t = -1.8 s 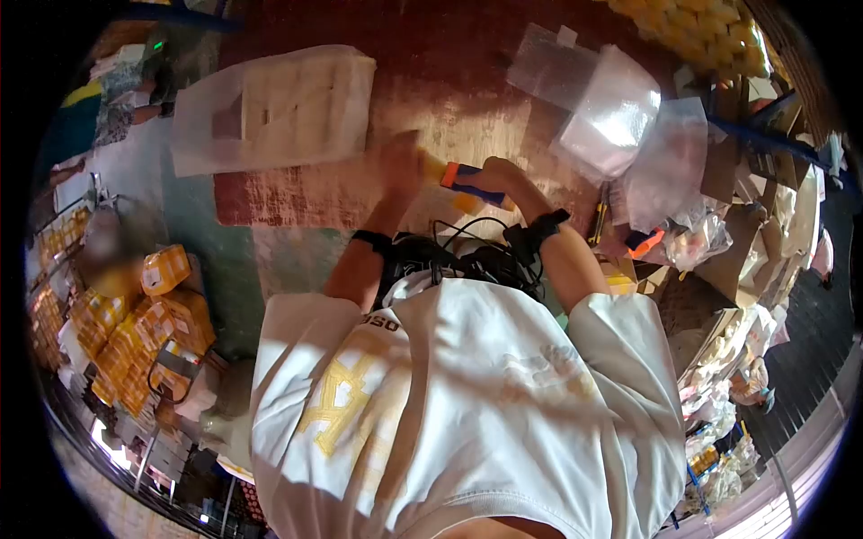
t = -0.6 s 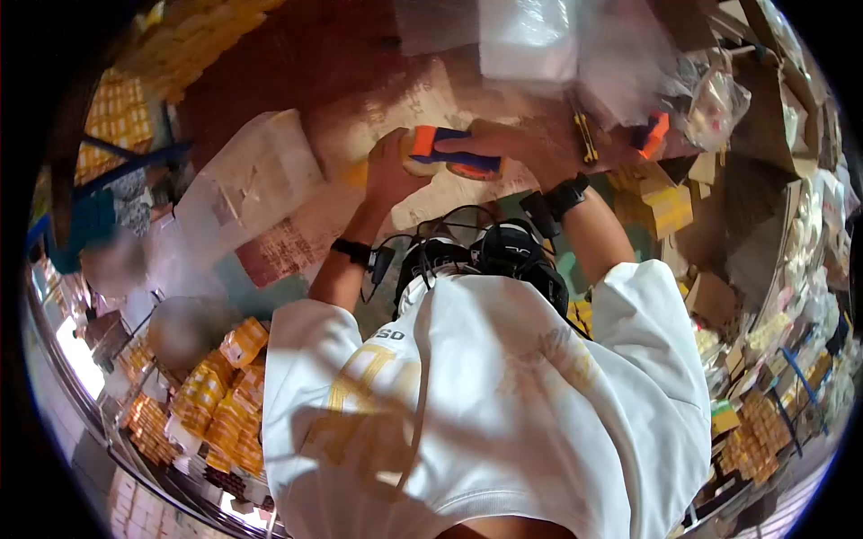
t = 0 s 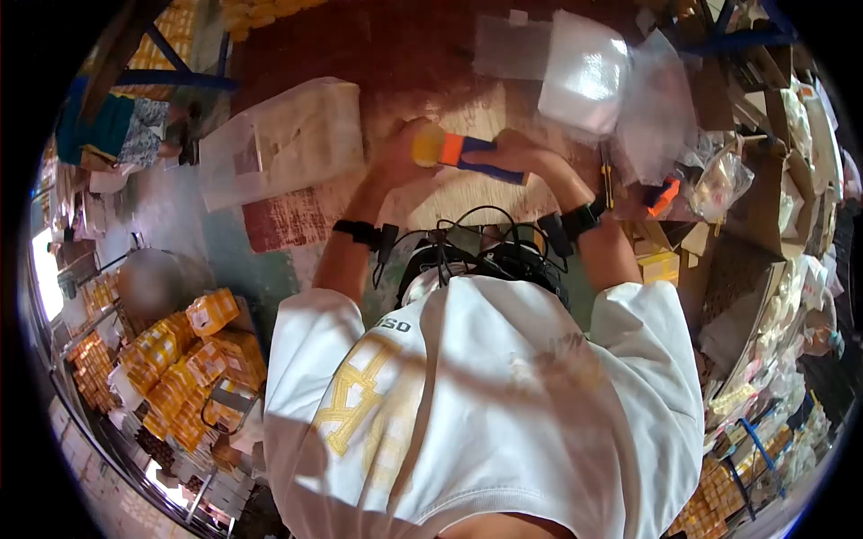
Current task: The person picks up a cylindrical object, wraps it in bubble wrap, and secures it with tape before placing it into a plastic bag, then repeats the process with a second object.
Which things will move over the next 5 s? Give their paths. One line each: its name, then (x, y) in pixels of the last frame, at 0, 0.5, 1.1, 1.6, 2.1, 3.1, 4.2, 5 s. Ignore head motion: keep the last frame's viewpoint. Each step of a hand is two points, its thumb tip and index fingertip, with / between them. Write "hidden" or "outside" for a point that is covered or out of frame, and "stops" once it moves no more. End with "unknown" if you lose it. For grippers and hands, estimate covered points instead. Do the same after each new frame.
orange and blue tape dispenser: (479, 156) (443, 160) (411, 167) (463, 153) (490, 152) (473, 153) (522, 135) hidden
cylinder covered in yellow tape: (426, 146) (398, 152) (380, 182) (413, 170) (416, 168) (415, 143) (402, 159) (319, 32)
left hand: (434, 167)/(427, 117) (406, 172)/(394, 124) (380, 177)/(373, 168) (416, 178)/(406, 156) (455, 179)/(448, 140) (427, 155)/(408, 118) (400, 167)/(362, 146) (344, 158)/(345, 145)
right hand: (467, 163)/(496, 167) (431, 163)/(460, 170) (398, 174)/(428, 161) (446, 164)/(479, 151) (477, 152)/(502, 161) (463, 156)/(486, 165) (507, 147)/(514, 146) (324, 49)/(346, 50)

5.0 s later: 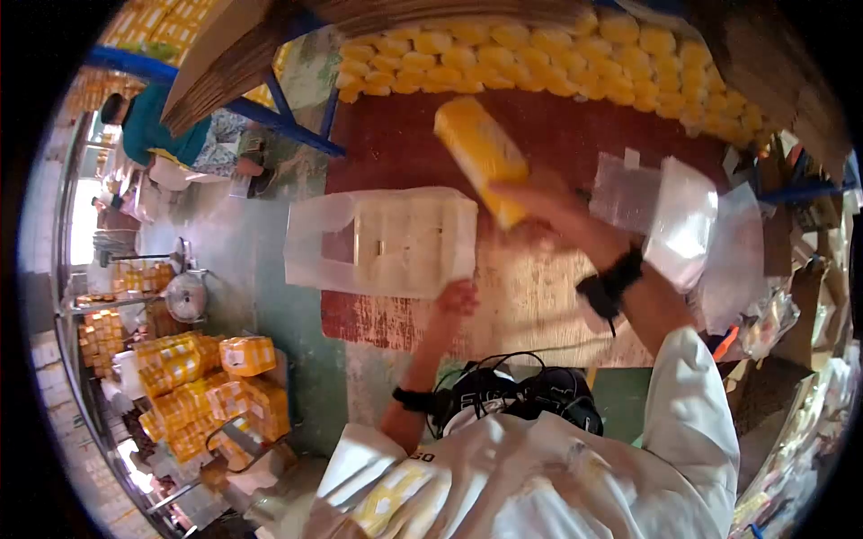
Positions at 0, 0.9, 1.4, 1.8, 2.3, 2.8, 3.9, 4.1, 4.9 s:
beige cylindrical container: (367, 243) (326, 240) (353, 245) (316, 252) (462, 348) (594, 361) (573, 406) (578, 412) (597, 379)
clear bubble wrap pouch: (624, 193) (624, 193) (624, 193) (623, 192) (631, 213) (646, 310) (624, 316) (595, 286) (660, 272)
left hand: (470, 295)/(468, 278) (351, 244)/(337, 234) (353, 250)/(359, 248) (298, 248)/(319, 242) (418, 346)/(469, 316) (546, 337)/(579, 327) (556, 389)/(550, 349) (567, 393)/(561, 350) (578, 352)/(566, 309)
right hand: (493, 187)/(503, 186) (412, 4)/outside (594, 260)/(608, 246) (592, 203)/(613, 193) (610, 238)/(621, 239) (604, 326)/(586, 328) (609, 302)/(597, 301) (598, 325)/(597, 311) (638, 320)/(611, 298)

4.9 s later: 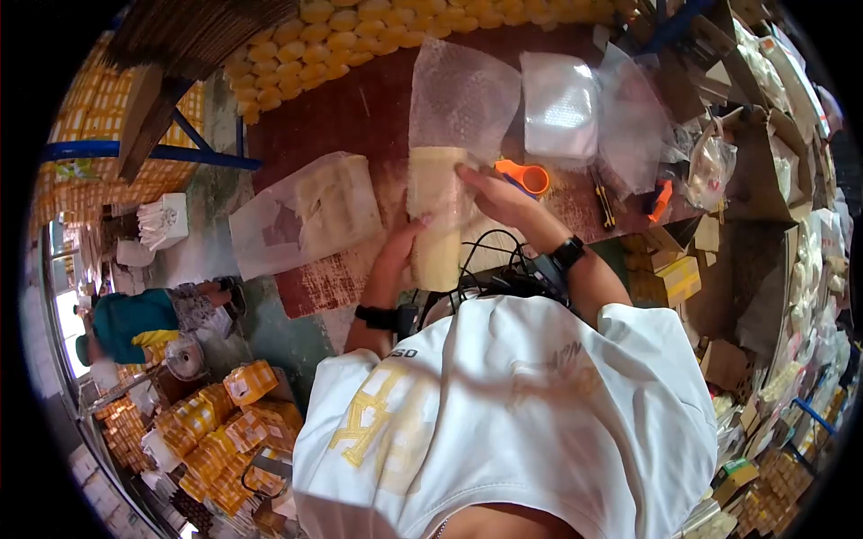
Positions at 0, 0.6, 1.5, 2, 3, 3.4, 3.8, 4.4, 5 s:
beige cylindrical container: (437, 218) (432, 241) (436, 242) (441, 237) (442, 212) (456, 217) (447, 215) (440, 204) (440, 206)
clear bubble wrap pouch: (460, 115) (420, 195) (429, 231) (435, 222) (441, 221) (457, 220) (455, 226) (438, 201) (437, 201)
left hand: (432, 212)/(422, 189) (414, 205)/(425, 197) (418, 225)/(442, 227) (422, 221)/(447, 214) (431, 229)/(430, 219) (436, 233)/(433, 226) (435, 232)/(422, 211) (449, 207)/(434, 205) (455, 232)/(436, 202)
right hand: (462, 161)/(447, 160) (447, 237)/(417, 211) (447, 220)/(449, 209) (470, 180)/(480, 190) (462, 217)/(458, 214) (477, 218)/(486, 213) (465, 203)/(474, 177) (451, 236)/(457, 216) (512, 188)/(526, 180)

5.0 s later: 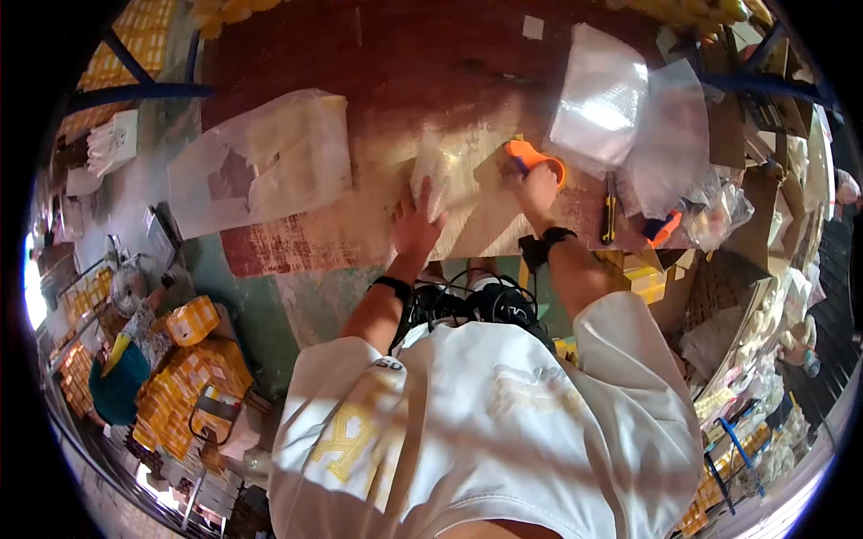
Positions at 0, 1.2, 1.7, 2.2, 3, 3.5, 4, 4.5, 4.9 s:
orange and blue tape dispenser: (535, 163) (451, 185) (445, 184) (449, 187) (451, 190) (454, 193) (454, 196) (462, 198) (461, 198)
beige cylindrical container: (430, 182) (405, 200) (408, 197) (407, 198) (409, 192) (411, 179) (420, 176) (423, 165) (426, 161)
clear bubble wrap pouch: (430, 179) (403, 203) (404, 200) (405, 201) (406, 195) (411, 179) (420, 176) (425, 163) (426, 158)
left hand: (442, 216)/(427, 177) (439, 211)/(408, 172) (437, 208)/(408, 169) (428, 201)/(413, 166) (439, 200)/(413, 161) (433, 192)/(416, 155) (430, 194)/(417, 153) (436, 195)/(414, 140) (436, 199)/(417, 130)
right hand: (518, 174)/(537, 169) (440, 179)/(470, 196) (432, 177)/(463, 198) (437, 175)/(461, 201) (439, 180)/(460, 206) (444, 183)/(467, 209) (441, 187)/(466, 210) (449, 187)/(472, 210) (447, 189)/(463, 212)

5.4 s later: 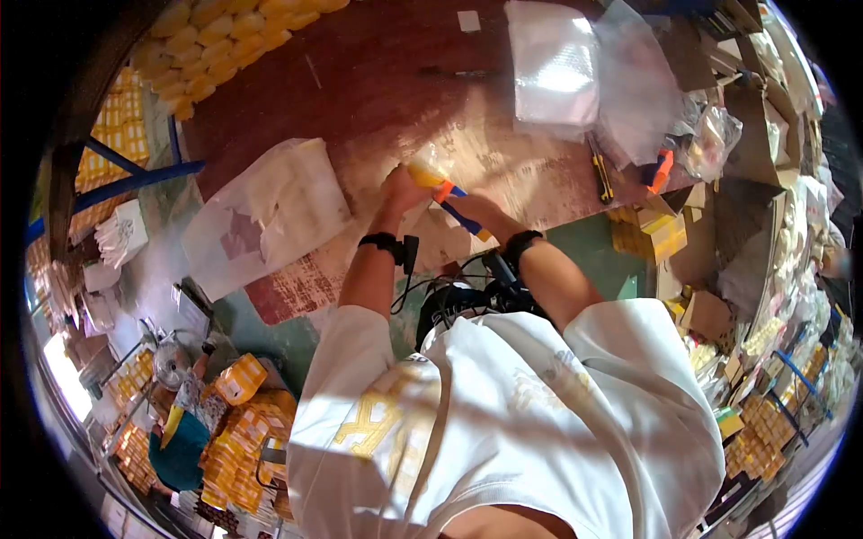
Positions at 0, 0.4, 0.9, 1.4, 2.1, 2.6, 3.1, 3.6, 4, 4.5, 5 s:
orange and blue tape dispenser: (460, 210) (485, 205) (458, 200) (425, 212) (432, 218) (437, 216) (433, 213) (431, 211) (428, 210) stops
beige cylindrical container: (425, 175) (441, 162) (423, 173) (414, 179) (414, 173) (418, 171) (415, 163) (413, 162) (410, 161) stops
clear bubble wrap pouch: (427, 172) (444, 159) (425, 171) (416, 177) (415, 170) (418, 168) (416, 160) (414, 159) (410, 158) stops
left hand: (443, 188)/(420, 168) (457, 178)/(427, 152) (415, 214)/(399, 201) (409, 221)/(375, 210) (417, 220)/(379, 196) (424, 219)/(397, 188) (423, 213)/(386, 193) (425, 216)/(387, 200) (414, 210)/(382, 200) (425, 209)/(388, 190) (417, 212)/(383, 190)
right hand: (443, 195)/(458, 215) (479, 185)/(484, 206) (451, 198)/(464, 210) (407, 208)/(436, 223) (415, 213)/(447, 227) (420, 210)/(448, 226) (417, 209)/(451, 222) (414, 208)/(451, 215) stops

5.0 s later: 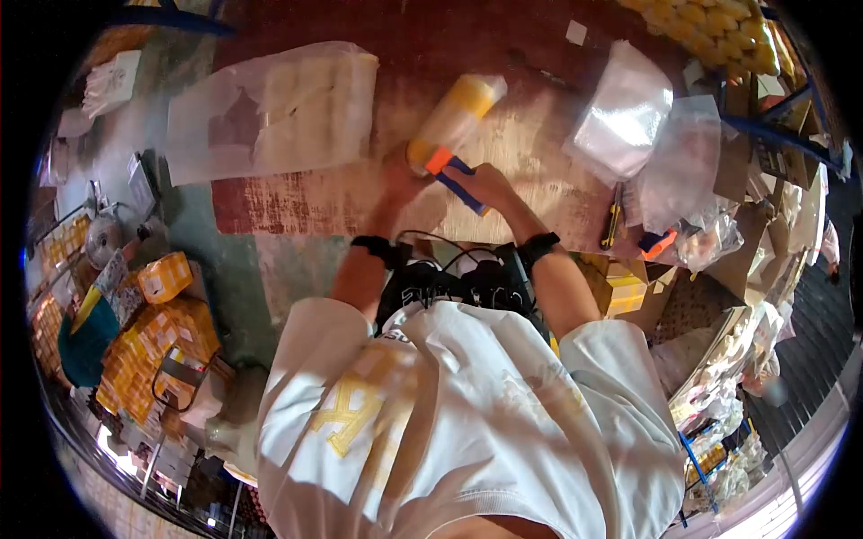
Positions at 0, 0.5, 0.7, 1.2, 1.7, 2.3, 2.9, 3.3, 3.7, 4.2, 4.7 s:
orange and blue tape dispenser: (457, 179) (455, 176) (451, 177) (451, 176) (465, 189) (499, 163) (562, 164) stops
beige cylindrical container: (453, 121) (449, 118) (446, 120) (442, 118) (450, 118) (443, 125) (451, 167) (438, 161) (414, 162) (458, 184) (449, 168)
clear bubble wrap pouch: (456, 119) (450, 115) (447, 117) (443, 115) (452, 115) (443, 122) (451, 163) (438, 160) (414, 162) (458, 184) (449, 168)
left hand: (438, 179)/(414, 141) (437, 175)/(416, 145) (432, 180)/(404, 143) (435, 175)/(403, 129) (450, 174)/(421, 148) (454, 163)/(437, 157) (414, 152)/(450, 143) (402, 164)/(419, 156) (403, 144)/(391, 124) (442, 186)/(428, 187) (432, 164)/(427, 152)
right hand: (444, 173)/(471, 195) (442, 170)/(470, 189) (438, 172)/(469, 187) (440, 168)/(469, 185) (450, 176)/(474, 190) (484, 159)/(497, 165) (493, 224)/(491, 185) (453, 192)/(441, 173) (440, 190)/(425, 179) (480, 186)/(473, 168) (468, 175)/(462, 154)

